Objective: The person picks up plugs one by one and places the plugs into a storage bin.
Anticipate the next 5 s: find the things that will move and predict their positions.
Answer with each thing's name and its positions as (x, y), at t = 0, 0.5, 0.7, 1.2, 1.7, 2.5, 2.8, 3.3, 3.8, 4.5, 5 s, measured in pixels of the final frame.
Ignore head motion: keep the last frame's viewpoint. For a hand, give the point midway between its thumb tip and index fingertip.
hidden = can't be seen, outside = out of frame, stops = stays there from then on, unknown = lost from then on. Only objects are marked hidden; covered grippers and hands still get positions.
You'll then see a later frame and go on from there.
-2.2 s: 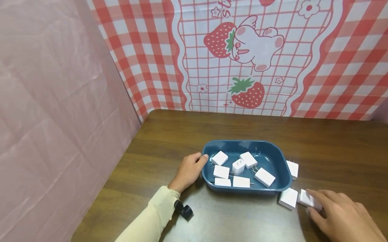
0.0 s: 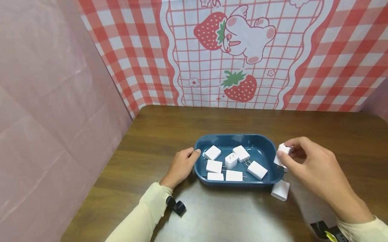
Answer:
white USB charger plug: (283, 153) (256, 144) (252, 144) (245, 143) (229, 147) (226, 153) stops
right hand: (284, 152) (259, 145) (255, 145) (247, 143) (238, 144) (268, 146) (278, 151) (286, 171) (284, 187) (281, 191) (280, 191)

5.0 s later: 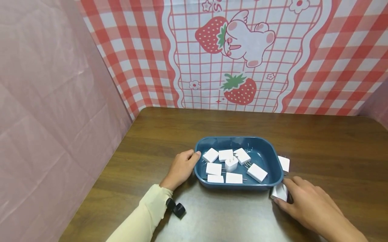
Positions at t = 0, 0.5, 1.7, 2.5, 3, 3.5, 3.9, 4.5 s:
white USB charger plug: (280, 192) (282, 194) (285, 195) (292, 190) (293, 180) (292, 169) (276, 162) (260, 157)
right hand: (280, 193) (282, 194) (285, 197) (292, 189) (295, 180) (293, 170) (278, 163) (262, 157)

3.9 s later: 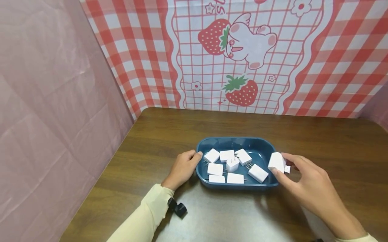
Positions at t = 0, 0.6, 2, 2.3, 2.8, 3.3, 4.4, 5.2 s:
white USB charger plug: (277, 163) (261, 158) stops
right hand: (280, 163) (263, 158) (283, 152) (288, 155) (287, 159) (283, 165) (285, 167) (288, 171)

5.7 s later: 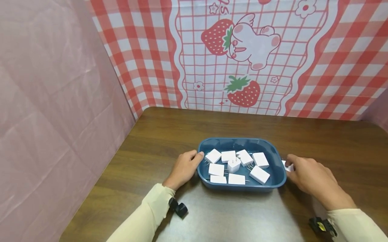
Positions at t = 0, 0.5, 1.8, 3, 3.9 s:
white USB charger plug: (288, 166) (290, 171) (295, 169) (294, 148) hidden
right hand: (286, 171) (291, 171) (294, 167) (297, 147) unknown

